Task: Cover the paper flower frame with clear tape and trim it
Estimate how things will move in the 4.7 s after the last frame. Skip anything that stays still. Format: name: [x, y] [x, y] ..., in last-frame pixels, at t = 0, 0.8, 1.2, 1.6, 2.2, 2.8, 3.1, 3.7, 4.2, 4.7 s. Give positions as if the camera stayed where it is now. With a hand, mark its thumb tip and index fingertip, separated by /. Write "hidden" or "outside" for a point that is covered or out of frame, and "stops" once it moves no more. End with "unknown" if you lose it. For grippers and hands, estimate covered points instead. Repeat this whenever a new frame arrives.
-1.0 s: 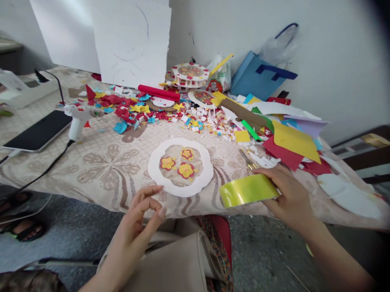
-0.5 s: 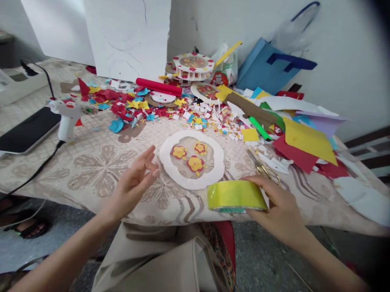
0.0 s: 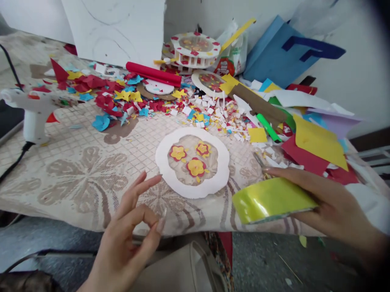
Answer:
yellowish roll of clear tape: [272, 201] [265, 177] [261, 175] [258, 175] [257, 175] [255, 175] [255, 175] [253, 174] [249, 173] [248, 174]
left hand: [155, 220]/[153, 232] [169, 193]/[169, 200] [170, 194]/[169, 200] [171, 194]/[169, 201] [173, 192]/[170, 200] [171, 191]/[169, 200] [171, 190]/[169, 200] [172, 188]/[168, 200] [173, 189]/[168, 202] [174, 191]/[165, 203]
right hand: [284, 199]/[271, 173] [272, 175]/[253, 167] [269, 171]/[249, 168] [267, 169]/[249, 168] [264, 172]/[248, 168] [262, 169]/[247, 167] [261, 167]/[246, 167] [267, 165]/[246, 169] [254, 164]/[243, 169] [254, 165]/[245, 171]

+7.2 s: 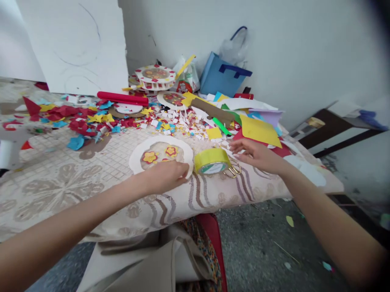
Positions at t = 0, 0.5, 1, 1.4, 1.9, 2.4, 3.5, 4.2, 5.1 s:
yellowish roll of clear tape: [211, 161] [218, 160] [202, 150] [198, 147] [197, 143] [203, 134] [200, 128] [220, 144] [230, 158]
gold-handled scissors: [231, 168] [234, 167] [227, 186] [206, 186] [200, 179] [196, 178] [200, 184] stops
left hand: [185, 177]/[185, 176] [209, 168]/[214, 151] [196, 152]/[192, 147] [192, 149]/[188, 145] [192, 147]/[187, 143] [198, 134]/[193, 132] [193, 127]/[192, 130] [206, 134]/[209, 140] [227, 179]/[221, 170]
right hand: [234, 160]/[227, 147] [235, 174]/[235, 165] [230, 198]/[232, 190] [207, 194]/[212, 188] [201, 182]/[207, 181] [202, 180]/[205, 179] [205, 160]/[211, 143] [230, 148]/[229, 144] [231, 168]/[222, 170]

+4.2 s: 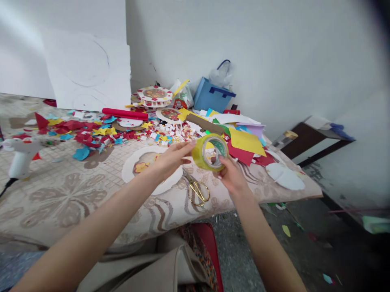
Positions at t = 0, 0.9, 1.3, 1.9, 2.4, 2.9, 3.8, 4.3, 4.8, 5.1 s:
yellowish roll of clear tape: [210, 153] [218, 165] [214, 168] [258, 146] [249, 147] stops
white paper flower frame: [151, 169] [151, 169] [151, 169] [151, 169] [151, 169] [151, 169] [134, 135] [168, 125] [169, 140] [185, 144]
gold-handled scissors: [195, 188] [195, 188] [195, 188] [195, 188] [195, 188] [191, 185] [212, 174] [212, 132] [196, 127] [205, 124]
left hand: [198, 146]/[201, 150] [215, 181]/[211, 175] [214, 177]/[209, 177] [183, 190]/[186, 179] [117, 175]/[119, 172] [123, 172]/[117, 165] [111, 143]/[109, 139] [147, 131]/[146, 128] [148, 136]/[149, 134] [125, 121]/[132, 120]
right hand: [218, 157]/[218, 154] [219, 173]/[212, 175] [217, 175]/[211, 178] [259, 148]/[259, 149] [256, 151]/[253, 150] [203, 197]/[200, 188] [217, 184]/[218, 176] [206, 137]/[208, 140] [194, 134]/[195, 135] [203, 133]/[202, 132]

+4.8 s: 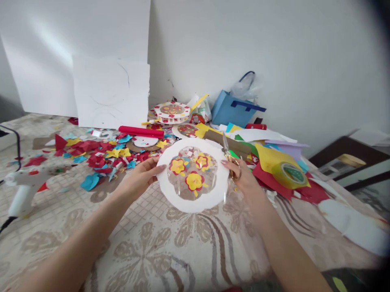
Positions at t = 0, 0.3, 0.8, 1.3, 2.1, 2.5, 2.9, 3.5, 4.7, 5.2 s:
white paper flower frame: [193, 174] [209, 173] [214, 173] [210, 177] [200, 176] [197, 172] [204, 175] [193, 166] [185, 154] [186, 152]
gold-handled scissors: [230, 158] [241, 154] [236, 148] [229, 146] [227, 153] [229, 154] [231, 156] [229, 161] [236, 166] [227, 172]
left hand: [166, 165]/[167, 161] [140, 147]/[148, 145] [149, 157]/[145, 156] [163, 164]/[166, 169] [174, 176]/[170, 182] [169, 174]/[165, 179] [168, 175]/[168, 178] [165, 170]/[166, 171] [168, 172]/[169, 170] [169, 172]/[170, 169]
right hand: [222, 162]/[221, 162] [234, 161]/[230, 158] [234, 160]/[231, 158] [230, 161]/[229, 159] [227, 160]/[225, 160] unknown

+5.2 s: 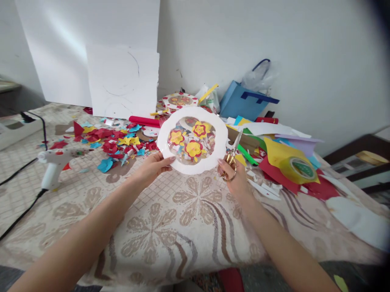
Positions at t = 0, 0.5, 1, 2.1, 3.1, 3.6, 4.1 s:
white paper flower frame: [193, 140] [188, 135] [192, 137] [194, 145] [181, 134] [177, 131] [179, 135]
gold-handled scissors: [232, 154] [234, 154] [229, 156] [235, 155] [224, 159] [216, 161] [213, 161]
left hand: [176, 159]/[177, 157] [175, 157]/[175, 155] [179, 159]/[178, 157] [176, 156]/[177, 158] [171, 152]/[168, 151] [173, 155]/[171, 151] [178, 159]/[175, 154]
right hand: [220, 160]/[223, 166] [228, 158]/[220, 160] [216, 160]/[220, 167] [222, 159]/[229, 166] [219, 160]/[213, 165] [209, 166]/[207, 163] [207, 164]/[208, 166]

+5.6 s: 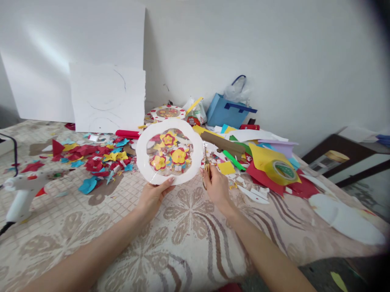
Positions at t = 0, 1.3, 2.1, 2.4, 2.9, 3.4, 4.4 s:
gold-handled scissors: [206, 166] [209, 166] [212, 164] [215, 164] [214, 166] [213, 165] [219, 168]
left hand: [175, 179]/[171, 171] [171, 176]/[169, 170] [171, 176]/[169, 171] [167, 173]/[166, 167] [168, 174]/[167, 168] [168, 175]/[167, 167] [165, 172]/[164, 166]
right hand: [203, 169]/[206, 174] [208, 170]/[211, 175] [209, 168]/[212, 174] [212, 165]/[214, 175] [211, 170]/[215, 174] [211, 169]/[216, 173] [216, 164]/[213, 175]

